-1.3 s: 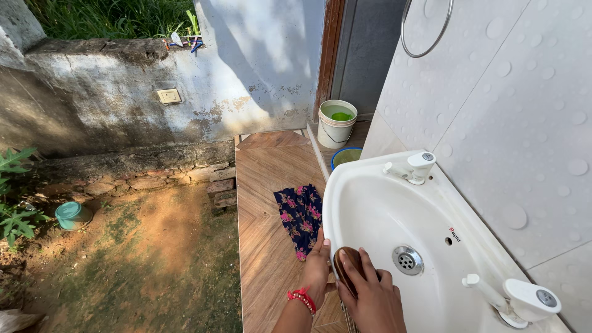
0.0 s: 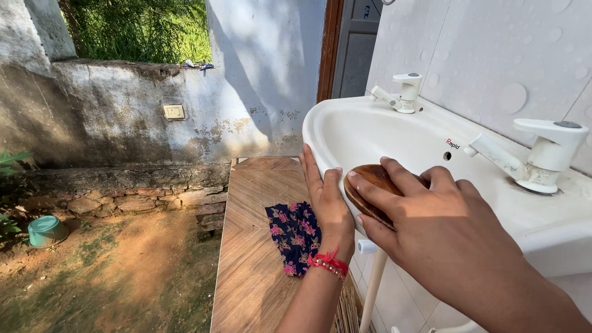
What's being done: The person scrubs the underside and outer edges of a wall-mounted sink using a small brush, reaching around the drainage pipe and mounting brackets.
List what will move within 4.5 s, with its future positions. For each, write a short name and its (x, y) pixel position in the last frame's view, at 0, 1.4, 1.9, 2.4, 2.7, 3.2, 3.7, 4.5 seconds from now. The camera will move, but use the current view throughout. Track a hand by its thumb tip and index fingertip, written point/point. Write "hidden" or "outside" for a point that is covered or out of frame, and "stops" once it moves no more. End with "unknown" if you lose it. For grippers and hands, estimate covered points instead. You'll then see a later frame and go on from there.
oval wooden scrub brush: (381, 194) (476, 246) (527, 245) (545, 244) (524, 253) (551, 253) (473, 286) (477, 284)
left hand: (333, 169)/(307, 144) (400, 249)/(362, 202) (396, 272)/(379, 224) (390, 274)/(382, 229) (389, 271)/(382, 226) (385, 271)/(386, 228) (389, 273)/(386, 228) (386, 277)/(392, 228)
right hand: (365, 222)/(355, 180) (435, 250)/(480, 219) (486, 240)/(541, 215) (504, 239)/(555, 212) (482, 246)/(533, 224) (515, 250)/(562, 222) (433, 282)/(477, 261) (445, 280)/(491, 262)

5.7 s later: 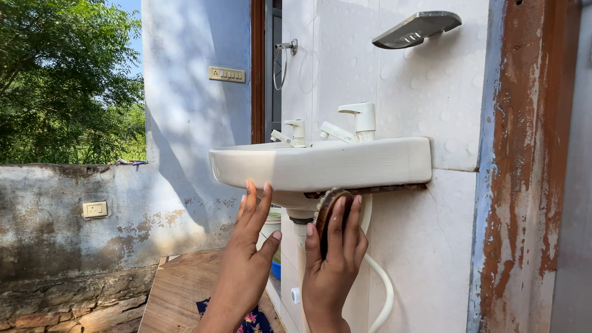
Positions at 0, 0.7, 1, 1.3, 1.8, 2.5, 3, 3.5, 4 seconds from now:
oval wooden scrub brush: (333, 223) (346, 220) (356, 221) (377, 218) (364, 221) (361, 220) (390, 213) (409, 209) (364, 219)
left hand: (279, 233)/(269, 179) (279, 240)/(272, 182) (287, 234)/(280, 179) (295, 236)/(282, 178) (300, 235)/(285, 174) (296, 241)/(289, 180) stops
right hand: (313, 225)/(341, 197) (321, 229)/(337, 199) (333, 229)/(357, 197) (353, 223)/(378, 195) (339, 225)/(367, 198) (337, 223)/(363, 197) (380, 204)/(399, 190) (402, 198)/(420, 185) (345, 220)/(369, 195)

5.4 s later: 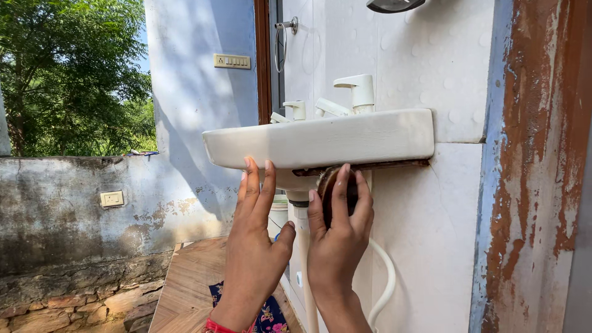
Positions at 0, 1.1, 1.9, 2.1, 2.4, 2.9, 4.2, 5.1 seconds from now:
oval wooden scrub brush: (337, 196) (396, 191) (400, 193) (370, 195) (345, 199) (363, 199) (354, 235) (348, 197)
left hand: (289, 225)/(268, 154) (287, 231)/(266, 161) (288, 232)/(266, 163) (288, 231)/(264, 161) (288, 231)/(264, 161) (290, 231)/(266, 162) (352, 266)/(337, 235) (288, 230)/(271, 179)
right hand: (315, 193)/(345, 165) (386, 175)/(413, 158) (391, 174)/(417, 158) (367, 174)/(395, 160) (323, 195)/(349, 169) (357, 181)/(387, 163) (392, 208)/(366, 204) (325, 198)/(369, 174)

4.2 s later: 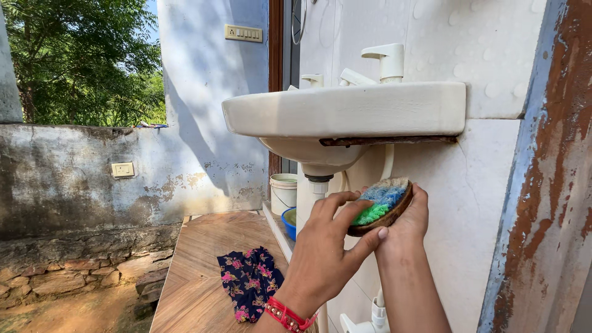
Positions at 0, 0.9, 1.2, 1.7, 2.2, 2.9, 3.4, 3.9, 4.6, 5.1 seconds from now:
oval wooden scrub brush: (379, 206) (379, 166) (397, 166) (374, 170) (412, 164) (403, 167) (394, 169) (356, 173) (329, 172) (293, 175)
left hand: (382, 233)/(366, 203) (317, 195)/(305, 142) (310, 198)/(314, 134) (311, 196)/(309, 133) (308, 199)/(312, 134) (301, 199)/(311, 135) (295, 198)/(310, 134) (292, 197)/(307, 135) (299, 187)/(299, 147) (270, 182)/(267, 147)
right hand: (416, 183)/(389, 179) (355, 166)/(402, 144) (368, 168)/(415, 143) (347, 173)/(395, 146) (394, 158)/(442, 145) (380, 162)/(428, 147) (366, 171)/(414, 147) (324, 178)/(370, 149) (304, 180)/(340, 152) (275, 190)/(299, 151)

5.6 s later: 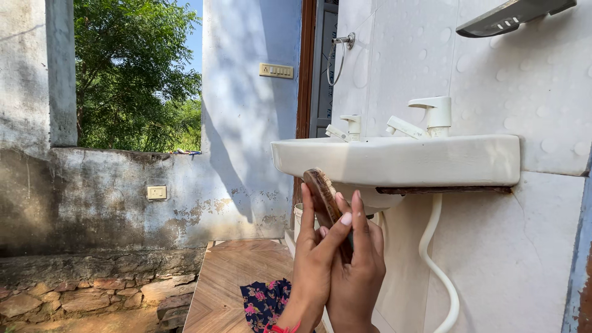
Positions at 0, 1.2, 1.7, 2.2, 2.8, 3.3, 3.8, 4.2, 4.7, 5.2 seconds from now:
oval wooden scrub brush: (327, 211) (346, 183) (367, 188) (366, 193) (374, 196) (350, 179) (325, 169) (338, 170) (333, 186) (304, 182)
left hand: (344, 219)/(312, 186) (378, 208)/(360, 158) (388, 220)/(389, 170) (384, 222)/(387, 177) (393, 229)/(396, 182) (380, 207)/(360, 152) (356, 178)/(324, 132) (372, 190)/(344, 141) (363, 208)/(339, 161) (333, 195)/(303, 156)
right hand: (330, 233)/(354, 196) (391, 204)/(401, 159) (404, 210)/(404, 162) (407, 212)/(404, 163) (415, 215)/(406, 163) (418, 217)/(407, 163) (422, 220)/(409, 164) (420, 217)/(408, 162) (400, 209)/(405, 159) (377, 187)/(398, 155)

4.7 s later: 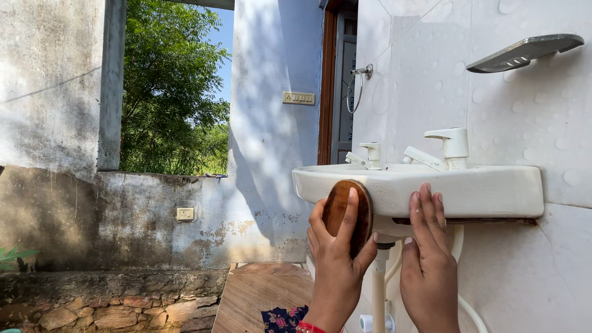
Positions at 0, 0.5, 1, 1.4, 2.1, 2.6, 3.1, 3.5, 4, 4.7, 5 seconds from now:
oval wooden scrub brush: (348, 216) (321, 212) (297, 212) (328, 220) (304, 201) (290, 195) (280, 188) (282, 194) (284, 198) stops
left hand: (377, 239)/(352, 194) (348, 225)/(320, 188) (318, 219)/(292, 188) (349, 245)/(336, 202) (324, 211)/(299, 179) (309, 206)/(286, 175) (291, 202)/(274, 173) (307, 220)/(288, 189) (298, 206)/(289, 189) (301, 213)/(280, 187) (295, 204)/(275, 183)
right hand: (412, 240)/(414, 192) (388, 219)/(408, 189) (372, 211)/(385, 185) (376, 214)/(388, 185) (329, 227)/(342, 191) (304, 211)/(321, 175) (272, 192)/(283, 167) (272, 204)/(279, 172) (278, 209)/(276, 183) (292, 210)/(281, 185) (287, 208)/(278, 185)

